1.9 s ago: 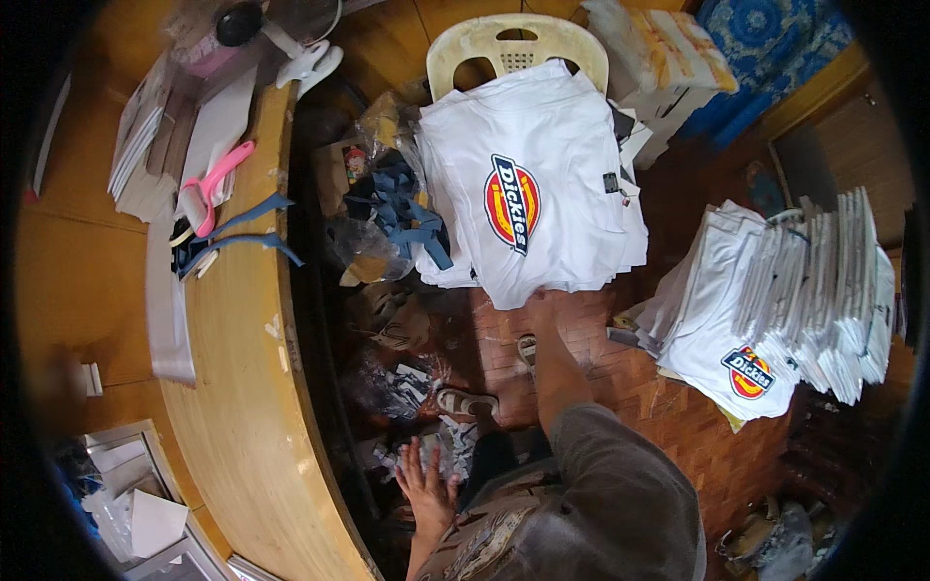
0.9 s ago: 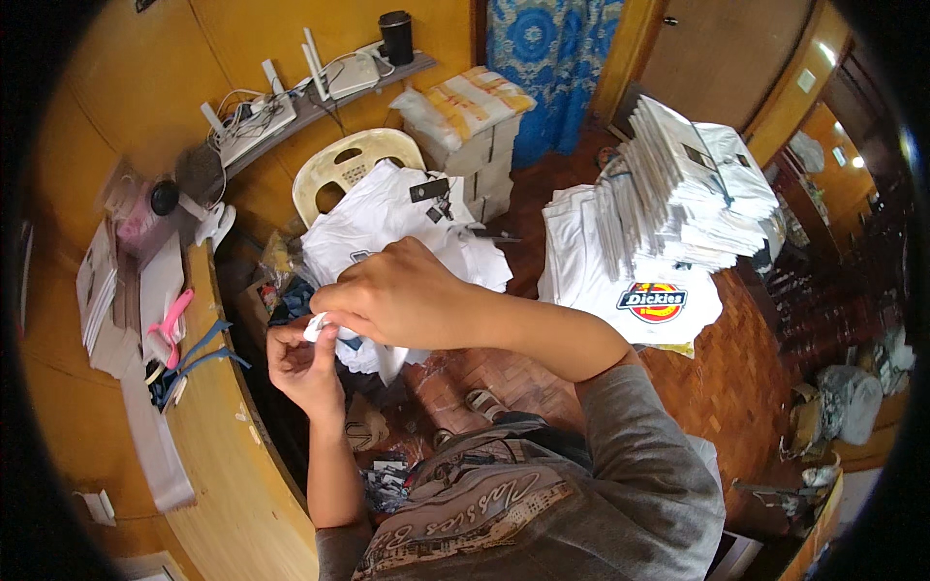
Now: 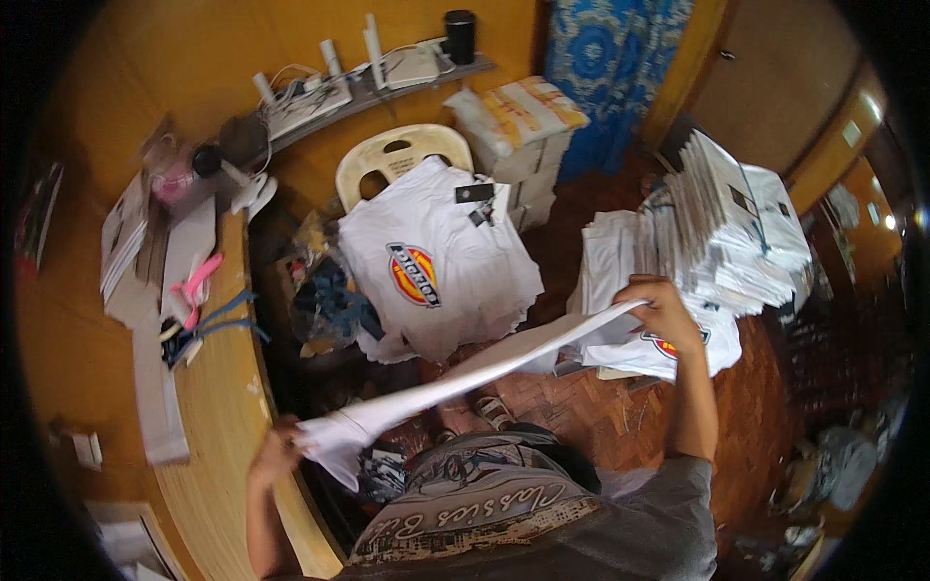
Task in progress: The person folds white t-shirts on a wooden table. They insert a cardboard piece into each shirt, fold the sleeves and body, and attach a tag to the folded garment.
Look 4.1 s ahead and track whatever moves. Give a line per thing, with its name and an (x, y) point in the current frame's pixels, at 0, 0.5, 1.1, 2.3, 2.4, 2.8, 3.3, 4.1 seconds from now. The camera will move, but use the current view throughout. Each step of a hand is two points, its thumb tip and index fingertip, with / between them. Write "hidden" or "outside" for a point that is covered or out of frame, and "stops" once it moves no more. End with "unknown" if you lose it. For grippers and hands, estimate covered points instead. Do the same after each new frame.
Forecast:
white sleeveless Dickies shirt: (465, 378) (464, 271) (454, 377) outside hidden (235, 546) (295, 524) (297, 519)
left hand: (313, 447)/(308, 438) (248, 278)/(247, 271) (287, 513)/(282, 510) unknown
right hand: (627, 308)/(618, 301) (710, 128)/(705, 118) (607, 160)/(596, 155) (46, 248)/(44, 258) (50, 194)/(48, 197) (166, 290)/(169, 286) (225, 354)/(215, 352) (231, 376)/(219, 373)

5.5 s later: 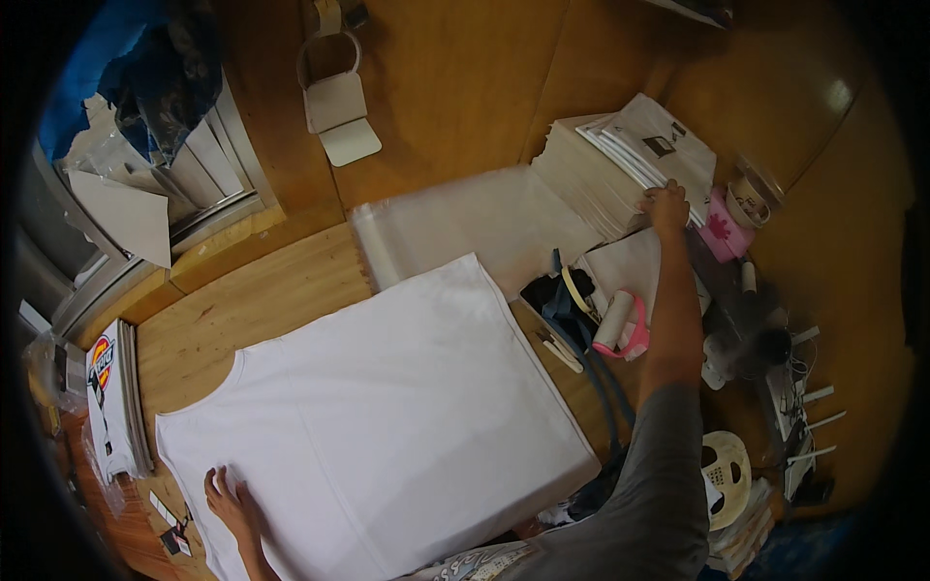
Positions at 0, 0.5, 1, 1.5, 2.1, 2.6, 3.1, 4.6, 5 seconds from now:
white sleeveless Dickies shirt: (378, 428) (378, 428) (378, 428) (378, 428) (378, 428) (378, 428) (394, 429) (378, 456) (382, 452)
brown cardboard sheet: (589, 160) (590, 157) (555, 160) (348, 459) (265, 497) (263, 498) (253, 508) (253, 527) (253, 527)
left hand: (237, 488)/(220, 470) (246, 505)/(230, 487) (353, 478)/(337, 445) (299, 536)/(280, 481) (243, 529)/(213, 518) (275, 522)/(249, 506) (276, 526)/(251, 509) (302, 487)/(292, 472) (294, 489)/(287, 483)
right hand: (646, 204)/(651, 194) (647, 175)/(651, 174) (593, 163)/(593, 161) (452, 371)/(451, 346) (313, 440)/(313, 403) (312, 440)/(310, 401) (284, 369)/(280, 352) (588, 376)/(585, 368) (337, 485)/(333, 459)

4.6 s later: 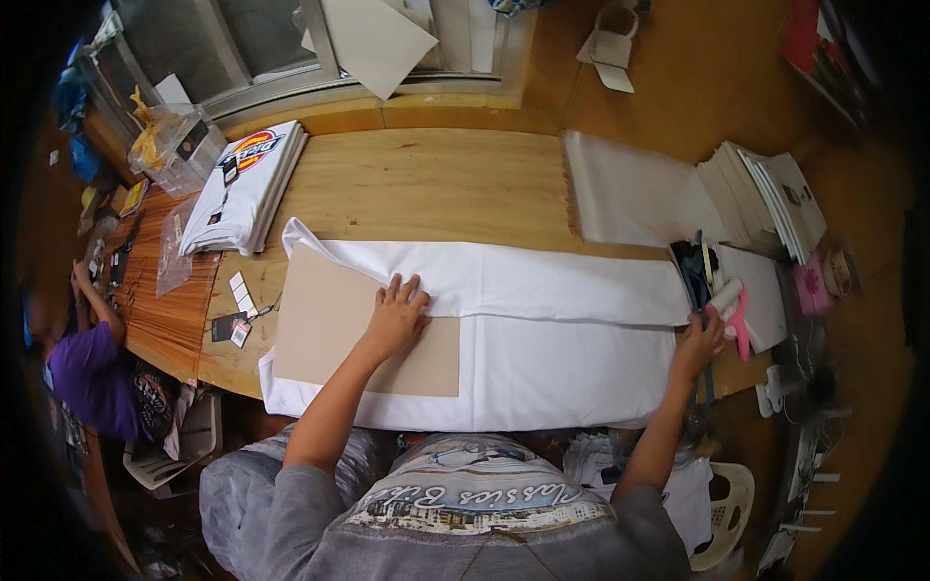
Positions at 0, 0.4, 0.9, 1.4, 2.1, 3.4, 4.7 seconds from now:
white sleeveless Dickies shirt: (487, 334) (499, 332) (485, 334) (491, 328) (479, 315) (517, 349) (503, 320)
left hand: (424, 318)/(424, 300) (418, 315)/(417, 305) (415, 321)/(417, 312) (436, 318)/(427, 315) (331, 251)/(334, 243) (430, 451)/(451, 432) (416, 323)/(413, 314)
right hand: (693, 327)/(694, 317) (458, 329)/(466, 307) (672, 280)/(673, 274) (627, 271)/(642, 250) (433, 351)/(436, 302) (656, 358)/(660, 350) (670, 360)/(673, 333)

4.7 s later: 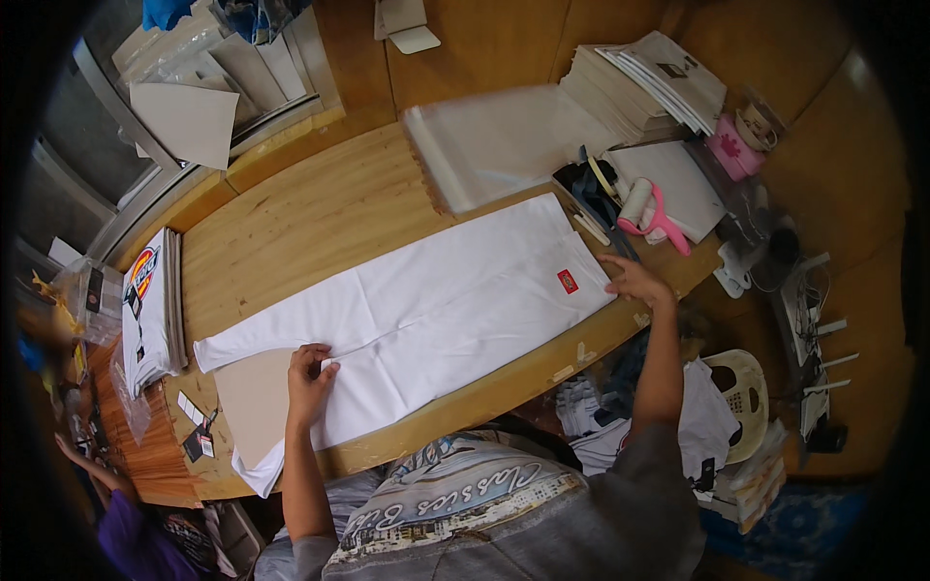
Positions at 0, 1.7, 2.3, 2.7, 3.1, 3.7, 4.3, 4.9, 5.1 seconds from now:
white sleeveless Dickies shirt: (414, 327) (369, 352) (384, 341) (412, 327) (406, 321) (404, 330) (387, 341) (386, 342) (329, 372)
left hand: (334, 368)/(328, 362) (243, 449)/(238, 452) (277, 442)/(248, 427) (503, 332)/(494, 295) (517, 258)/(506, 259) (568, 310)/(538, 266) (575, 338)/(572, 315) (419, 377)/(401, 353) (286, 434)/(286, 421)

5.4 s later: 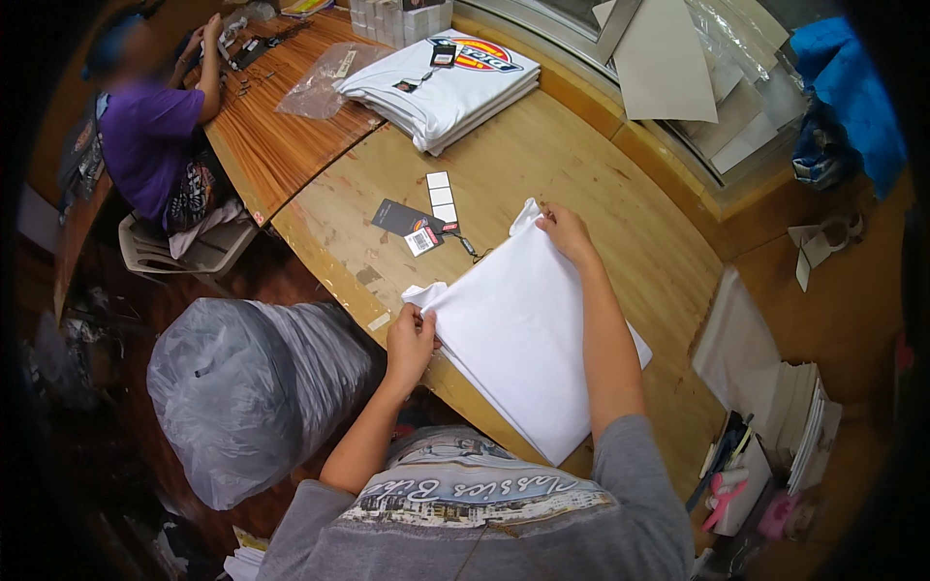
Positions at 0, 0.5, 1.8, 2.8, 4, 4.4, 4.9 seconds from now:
white sleeveless Dickies shirt: (523, 331) (527, 330) (562, 323) (559, 327) (568, 327) stops
bunch of hang tags: (418, 219) (418, 219) (418, 219) (418, 219) (584, 273) stops
left hand: (432, 311)/(428, 318) (435, 309)/(415, 304) (553, 428)/(577, 416) (469, 365)/(454, 318) (588, 290)/(590, 276) (583, 281)/(582, 282) (574, 288)/(574, 289)
right hand: (539, 223)/(545, 218) (540, 221)/(552, 213) (570, 443)/(584, 427) (595, 404)/(614, 390) (590, 293)/(597, 285) (593, 296)/(594, 290) (599, 296)/(600, 294)

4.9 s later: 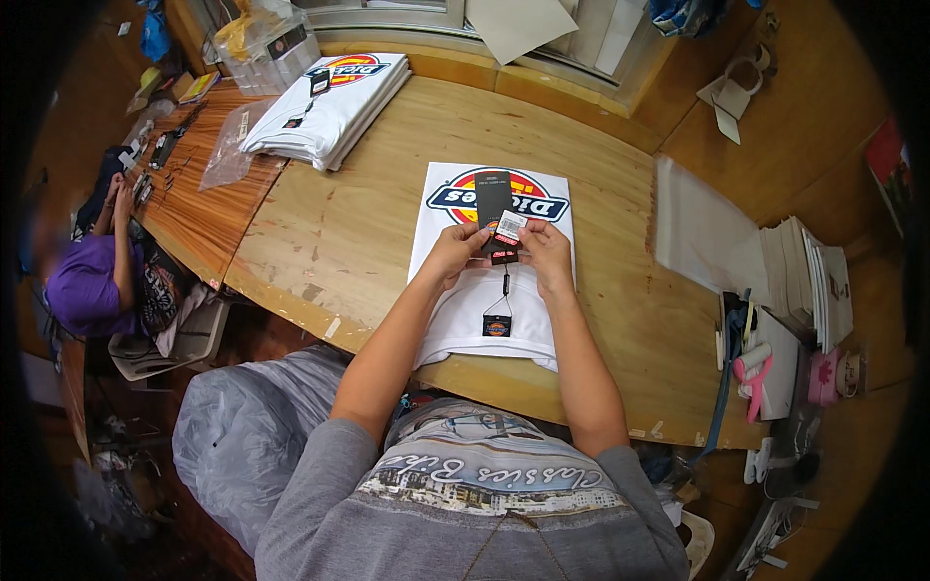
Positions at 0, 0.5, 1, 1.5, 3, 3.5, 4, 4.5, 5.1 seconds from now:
left hand: (491, 231)/(495, 233) (486, 229)/(479, 233) (488, 229)/(480, 223) (483, 223)/(479, 216) (497, 245)/(469, 208) (502, 220)/(493, 217) (498, 222)/(481, 213) (499, 229)/(474, 209) (495, 230)/(501, 220)
right hand: (520, 229)/(521, 227) (519, 225)/(519, 222) (518, 229)/(529, 230) (507, 229)/(526, 199) (522, 266)/(521, 243) (514, 233)/(514, 220) (498, 254)/(514, 230) (494, 283)/(508, 250) (500, 288)/(510, 260)

